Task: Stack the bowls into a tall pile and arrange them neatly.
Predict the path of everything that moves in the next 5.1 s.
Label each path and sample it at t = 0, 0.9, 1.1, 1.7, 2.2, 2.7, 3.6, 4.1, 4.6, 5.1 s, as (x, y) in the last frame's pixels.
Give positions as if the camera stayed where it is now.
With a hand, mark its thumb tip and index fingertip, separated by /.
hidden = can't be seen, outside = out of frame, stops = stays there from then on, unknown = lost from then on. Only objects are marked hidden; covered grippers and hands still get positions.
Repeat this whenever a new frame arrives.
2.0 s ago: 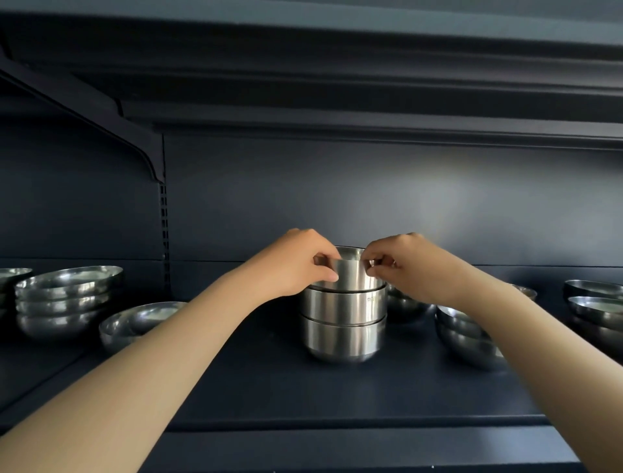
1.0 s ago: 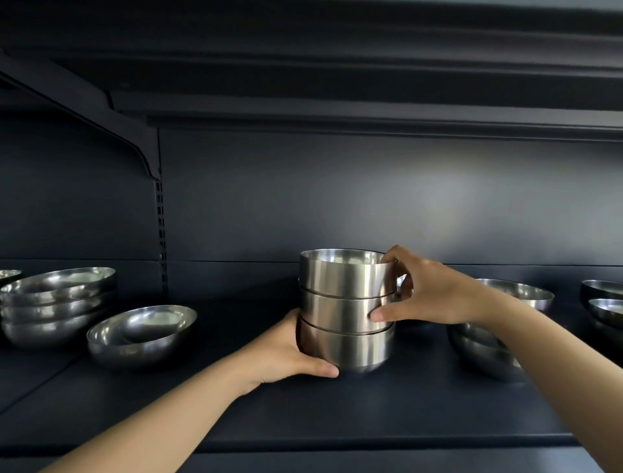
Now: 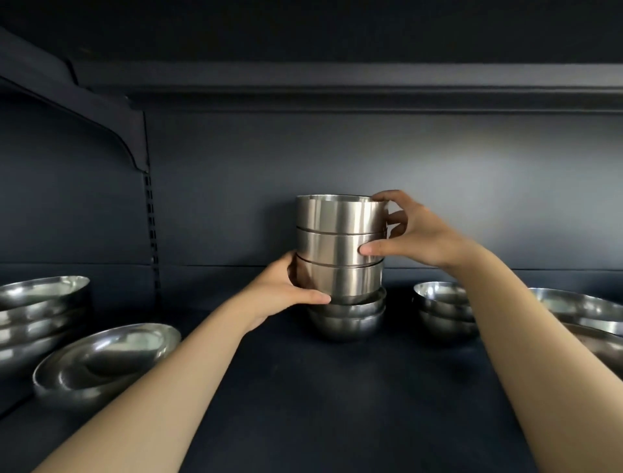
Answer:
stack of three straight-sided steel bowls: (341, 249) (345, 260) (344, 259) (358, 243) (416, 322) (426, 335) (424, 334) (421, 329) stops
pair of small rounded steel bowls: (348, 319) (348, 319) (348, 319) (348, 319) (348, 319) (348, 319) (348, 319) (338, 304) (289, 312) (274, 315)
left hand: (329, 306)/(319, 261) (341, 310)/(316, 257) (341, 309)/(317, 257) (351, 308)/(334, 245) (415, 406)/(375, 304) (427, 412)/(388, 317) (415, 345)/(387, 309) (339, 324)/(341, 309) (294, 329)/(291, 313) (273, 317)/(275, 318)
right hand: (359, 250)/(368, 199) (362, 261)/(378, 200) (361, 258)/(377, 196) (391, 244)/(398, 171) (468, 345)/(448, 242) (477, 364)/(457, 266) (472, 353)/(453, 265) (353, 272)/(365, 190) (308, 291)/(292, 274) (294, 314)/(292, 311)

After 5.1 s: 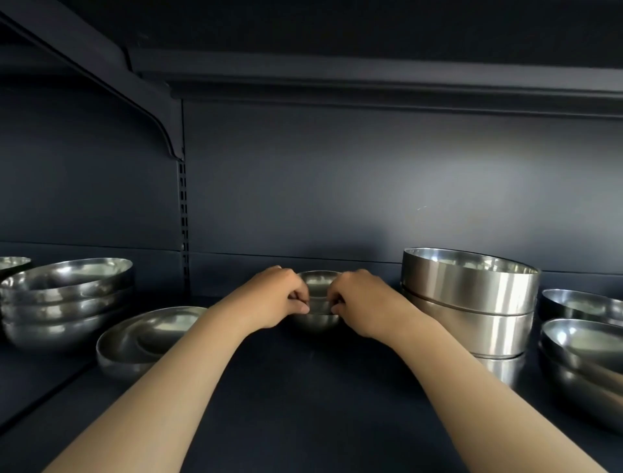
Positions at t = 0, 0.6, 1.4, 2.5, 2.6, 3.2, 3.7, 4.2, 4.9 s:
pair of small rounded steel bowls: (318, 301) (309, 307) (307, 305) (303, 308) stops
small rounded steel bowl: (146, 341) (146, 341) (146, 341) (304, 243) (310, 249) (308, 274) (308, 280) (308, 281) (321, 281)
left hand: (310, 305)/(311, 306) (306, 314)/(304, 305) (307, 310)/(302, 305) (297, 266)/(288, 263) (300, 272)/(296, 270) (299, 273)/(300, 274) (300, 278)/(302, 277) (307, 278)/(311, 264) (571, 330)/(580, 332)
right hand: (331, 302)/(327, 300) (319, 303)/(319, 300) (326, 301)/(319, 302) (324, 259)/(313, 242) (326, 261)/(321, 253) (324, 276)/(321, 272) (324, 282)/(321, 275) (320, 281)/(317, 265) (565, 332)/(542, 312)

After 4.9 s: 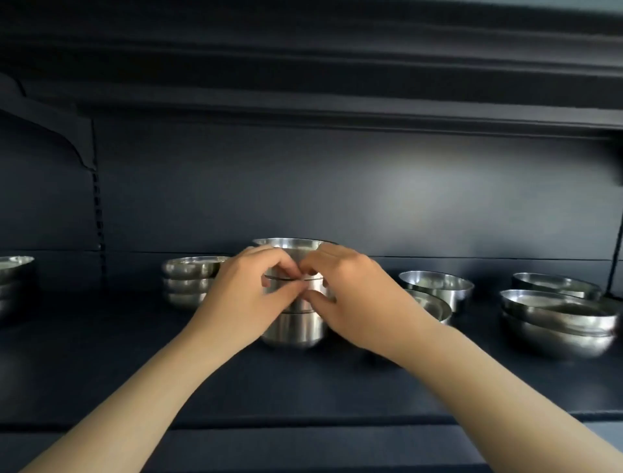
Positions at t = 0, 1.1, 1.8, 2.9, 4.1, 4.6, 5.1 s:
pair of small rounded steel bowls: (431, 311) (393, 322) (370, 259) (343, 258) (344, 266) (355, 264) (354, 264)
pair of wider rounded steel bowls: (558, 323) (558, 323) (558, 323) (558, 323) (558, 323) (558, 323) (619, 329)
left hand: (307, 283)/(304, 283) (429, 348)/(400, 314) (398, 269)/(373, 238) (360, 265)/(329, 234) (355, 265)/(317, 240) (363, 265)/(337, 231) (541, 321)/(537, 300)
right hand: (304, 285)/(295, 273) (453, 337)/(457, 330) (412, 270)/(415, 264) (375, 267)/(376, 261) (369, 264)/(369, 266) (407, 260)/(401, 253) (544, 300)/(544, 304)

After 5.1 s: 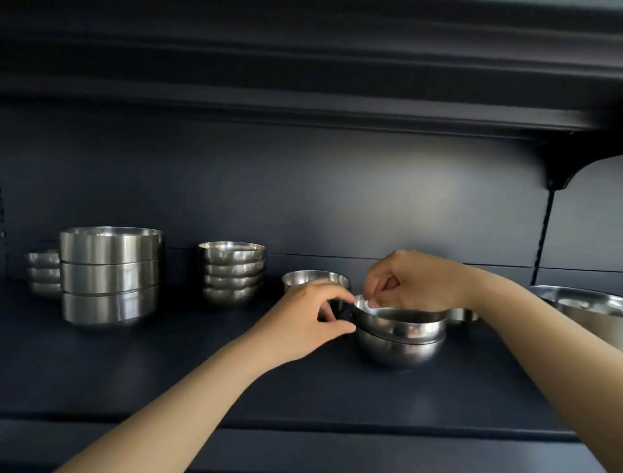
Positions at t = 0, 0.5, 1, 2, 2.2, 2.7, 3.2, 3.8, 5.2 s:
pair of wider rounded steel bowls: (399, 335) (410, 332) (387, 332) (226, 327) (227, 328) (208, 320) stops
straight-sided steel bowl: (461, 315) (461, 315) (461, 315) (461, 315) (461, 315) (461, 315) (438, 297) (479, 252) (601, 290)
pair of straight-sided steel bowls: (584, 312) (584, 312) (584, 312) (584, 312) (584, 312) (584, 312) (584, 312) (584, 312) (570, 350)
left hand: (357, 324)/(360, 301) (389, 352)/(375, 340) (365, 358)/(355, 351) (208, 359)/(204, 346) (209, 361)/(209, 343) (381, 333)/(385, 322) (432, 312)/(424, 283) (496, 264)/(493, 261) outside/(564, 304)
right hand: (366, 302)/(364, 306) (415, 341)/(413, 333) (399, 345)/(396, 335) (244, 337)/(239, 319) (247, 334)/(244, 322) (382, 326)/(363, 308) (468, 312)/(452, 290) (528, 248)/(510, 245) outside

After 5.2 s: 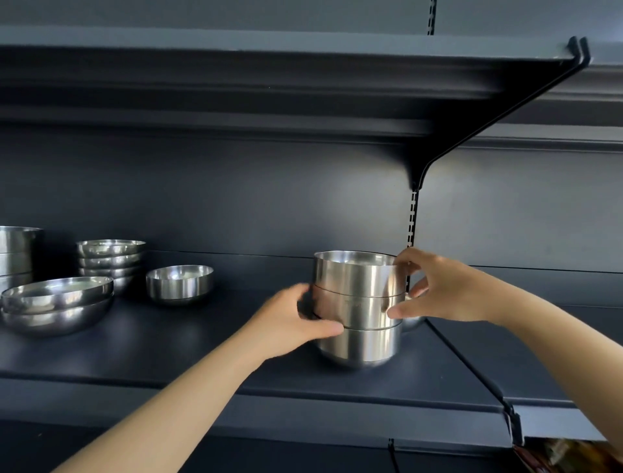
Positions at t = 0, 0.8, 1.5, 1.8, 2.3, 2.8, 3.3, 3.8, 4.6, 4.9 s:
straight-sided steel bowl: (358, 274) (221, 215) (178, 215) (179, 226) (206, 227) stops
pair of straight-sided steel bowls: (357, 330) (218, 261) (179, 254) (181, 260) (206, 260) stops
wider rounded steel bowl: (411, 320) (411, 320) (411, 320) (411, 320) (411, 320) (411, 320) (391, 310) (390, 312) (385, 311) (380, 311)
left hand: (345, 329)/(327, 286) (203, 287)/(199, 247) (165, 273)/(163, 245) (169, 280)/(166, 255) (193, 282)/(184, 257) (208, 298)/(204, 289) (265, 309)/(270, 296) (352, 301)/(354, 285) (379, 321)/(382, 309) (375, 314)/(375, 310)
right hand: (385, 316)/(388, 274) (220, 257)/(241, 208) (179, 244)/(195, 207) (180, 250)/(196, 217) (200, 251)/(222, 219) (323, 297)/(338, 286) (371, 304)/(370, 296) (374, 310)/(383, 295) (386, 317)/(400, 301) (389, 313)/(398, 309)

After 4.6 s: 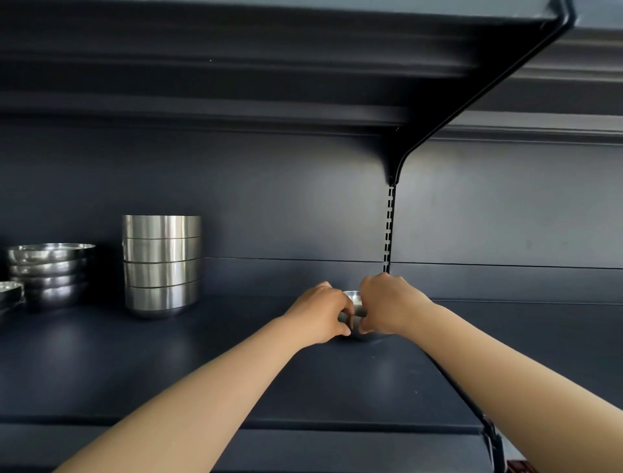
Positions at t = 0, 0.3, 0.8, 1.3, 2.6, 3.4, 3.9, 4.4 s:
wider rounded steel bowl: (360, 315) (353, 315) (138, 283) outside outside stops
left hand: (351, 328)/(354, 314) (346, 321)/(346, 315) (159, 293)/(155, 291) outside (95, 282)/(96, 234) (152, 318)/(144, 264) stops
right hand: (357, 323)/(371, 306) (360, 319)/(370, 314) (174, 286)/(176, 283) outside (109, 228)/(127, 212) (131, 235)/(198, 207) (141, 241)/(190, 216) (134, 245)/(183, 216)

